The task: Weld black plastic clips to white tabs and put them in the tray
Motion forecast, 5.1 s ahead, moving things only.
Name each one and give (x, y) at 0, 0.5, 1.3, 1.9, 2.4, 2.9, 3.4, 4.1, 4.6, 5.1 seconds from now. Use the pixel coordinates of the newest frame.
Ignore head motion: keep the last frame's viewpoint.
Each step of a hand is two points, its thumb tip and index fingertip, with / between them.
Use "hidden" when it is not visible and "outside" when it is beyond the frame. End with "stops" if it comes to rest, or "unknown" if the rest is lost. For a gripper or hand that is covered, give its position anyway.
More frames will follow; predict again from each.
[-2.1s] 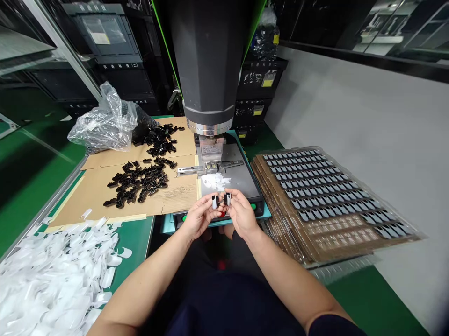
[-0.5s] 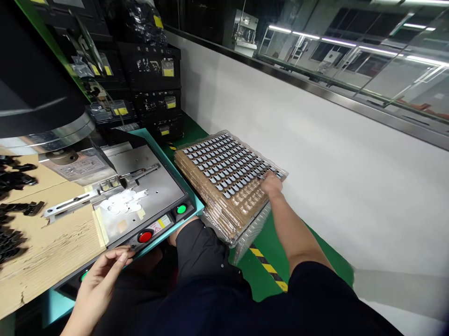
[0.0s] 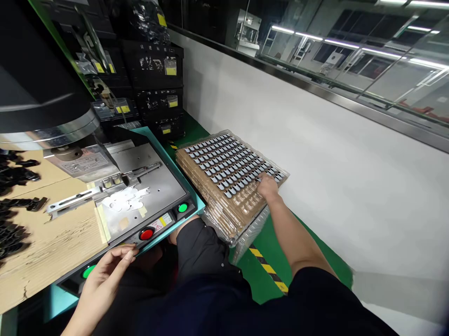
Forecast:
black plastic clip: hidden hidden hidden hidden hidden hidden hidden hidden (44, 238) (62, 228)
black plastic clip: hidden hidden hidden hidden hidden hidden (37, 193) (56, 211) (82, 219) (91, 210)
white plastic tab: hidden hidden hidden (124, 191) (110, 178) stops
white plastic tab: hidden hidden hidden (151, 179) (132, 170) (124, 172) (116, 174) stops
left hand: (133, 253)/(131, 249) (131, 249)/(131, 247) (133, 197)/(134, 191) (123, 189)/(126, 190) (110, 186)/(115, 185) (111, 187)/(116, 178) (45, 194)/(34, 188) (63, 209)/(60, 204) (58, 236)/(55, 227) (62, 232)/(67, 226)
right hand: (259, 184)/(260, 177) (254, 178)/(254, 172) (146, 187)/(143, 188) (149, 182)/(151, 182) (136, 170)/(132, 167) (122, 180)/(115, 176) (143, 181)/(136, 175) (144, 181)/(139, 178) (122, 196)/(117, 191) (101, 207)/(92, 205)

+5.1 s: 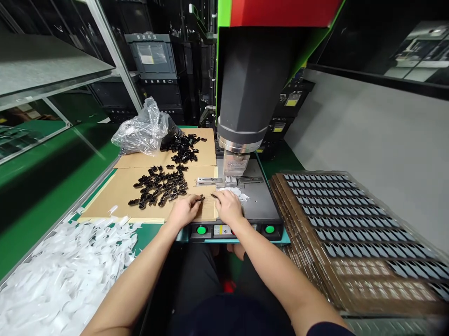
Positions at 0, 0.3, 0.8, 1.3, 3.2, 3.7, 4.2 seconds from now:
black plastic clip: (201, 199) (226, 180) (230, 180) (230, 180) (230, 180) (232, 191) (235, 206)
black plastic clip: (214, 196) (238, 180) (234, 181) (235, 180) (235, 180) (239, 179) (242, 206)
white plastic tab: (228, 180) hidden hidden hidden hidden hidden (237, 207)
white plastic tab: (233, 180) hidden hidden hidden hidden hidden (239, 208)
left hand: (199, 201)/(201, 199) (225, 183)/(226, 181) (230, 184)/(231, 180) (203, 228)/(209, 203) (228, 195)/(226, 184) unknown
right hand: (219, 198)/(215, 193) (240, 183)/(238, 178) (236, 185)/(234, 178) (269, 221)/(267, 206) (242, 194)/(242, 181) (235, 179)/(235, 178) (239, 213)/(241, 205)

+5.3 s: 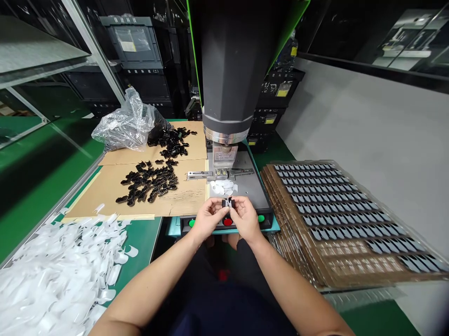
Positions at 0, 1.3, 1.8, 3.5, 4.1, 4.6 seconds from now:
black plastic clip: (233, 203) (228, 207) (227, 207) (247, 179) stops
white plastic tab: (230, 203) (229, 206) (229, 205) (246, 178) stops
left hand: (229, 208)/(225, 202) (230, 214)/(229, 207) (228, 213)/(229, 207) (132, 176)/(129, 170) (232, 195)/(230, 196) (224, 206)/(232, 198)
right hand: (229, 207)/(232, 200) (231, 207)/(229, 207) (232, 208)/(230, 206) (244, 192)/(240, 188) (240, 196)/(236, 195) (241, 196)/(239, 195)

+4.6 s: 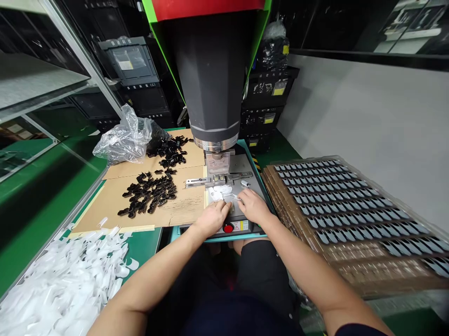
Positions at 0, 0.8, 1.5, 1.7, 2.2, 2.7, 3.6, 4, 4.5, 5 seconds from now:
black plastic clip: hidden hidden hidden hidden hidden (170, 195) (189, 196) (216, 178) stops
white plastic tab: (236, 198) (239, 189) (222, 179) hidden hidden hidden hidden hidden hidden hidden
left hand: (223, 212)/(231, 203) (222, 211)/(226, 211) (215, 184)/(220, 180) (216, 185)/(219, 180) (169, 198)/(166, 193) (168, 204)/(172, 201) (189, 200)/(190, 199) (217, 179)/(217, 177) (209, 195)/(206, 182) (195, 228)/(200, 206)
right hand: (239, 200)/(238, 200) (242, 191)/(237, 190) (223, 182)/(219, 178) (221, 186)/(217, 176) (197, 193)/(194, 188) (175, 196)/(173, 194) (223, 180)/(221, 175) (227, 184)/(222, 176) (240, 191)/(237, 180) (264, 219)/(258, 204)

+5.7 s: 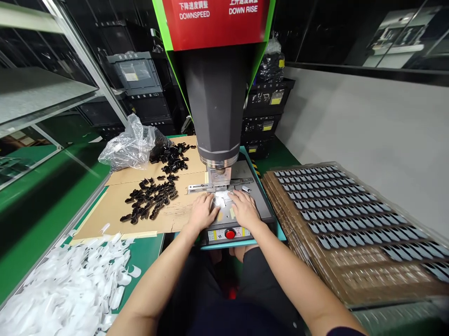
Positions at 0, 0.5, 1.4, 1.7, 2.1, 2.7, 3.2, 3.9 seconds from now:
black plastic clip: hidden hidden hidden (219, 203) (219, 212) (218, 215) (220, 218) (265, 247)
black plastic clip: hidden hidden (227, 181) (226, 202) (226, 211) (232, 212) (231, 217) (273, 251)
white plastic tab: hidden hidden hidden (222, 203) (222, 212) (218, 218) (219, 220) (262, 247)
white plastic tab: hidden hidden hidden (224, 204) (224, 212) (232, 216) (233, 219) (269, 250)
right hand: (234, 205)/(229, 195) (233, 207)/(226, 198) (225, 183)/(225, 180) (223, 207)/(224, 199) (225, 216)/(225, 207) (232, 214)/(230, 205) (233, 219)/(230, 209) (265, 253)/(266, 242)

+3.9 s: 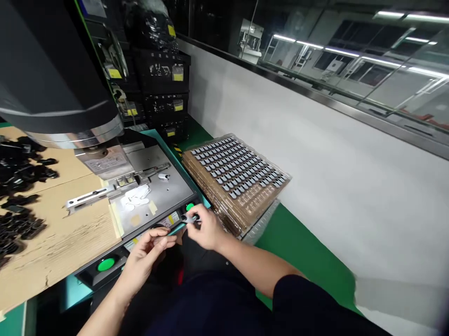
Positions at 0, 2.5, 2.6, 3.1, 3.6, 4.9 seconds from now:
black plastic clip: (195, 218) (276, 181) (281, 183) (273, 190) hidden hidden
left hand: (167, 240)/(165, 233) (164, 239)/(164, 234) (164, 239)/(165, 234) (168, 239)/(168, 236) (148, 218)/(149, 219) (101, 208)/(98, 211)
right hand: (190, 224)/(189, 214) (271, 181)/(275, 176) (276, 183)/(278, 178) (271, 191)/(271, 188) (201, 182)/(198, 180) (152, 182)/(151, 181)

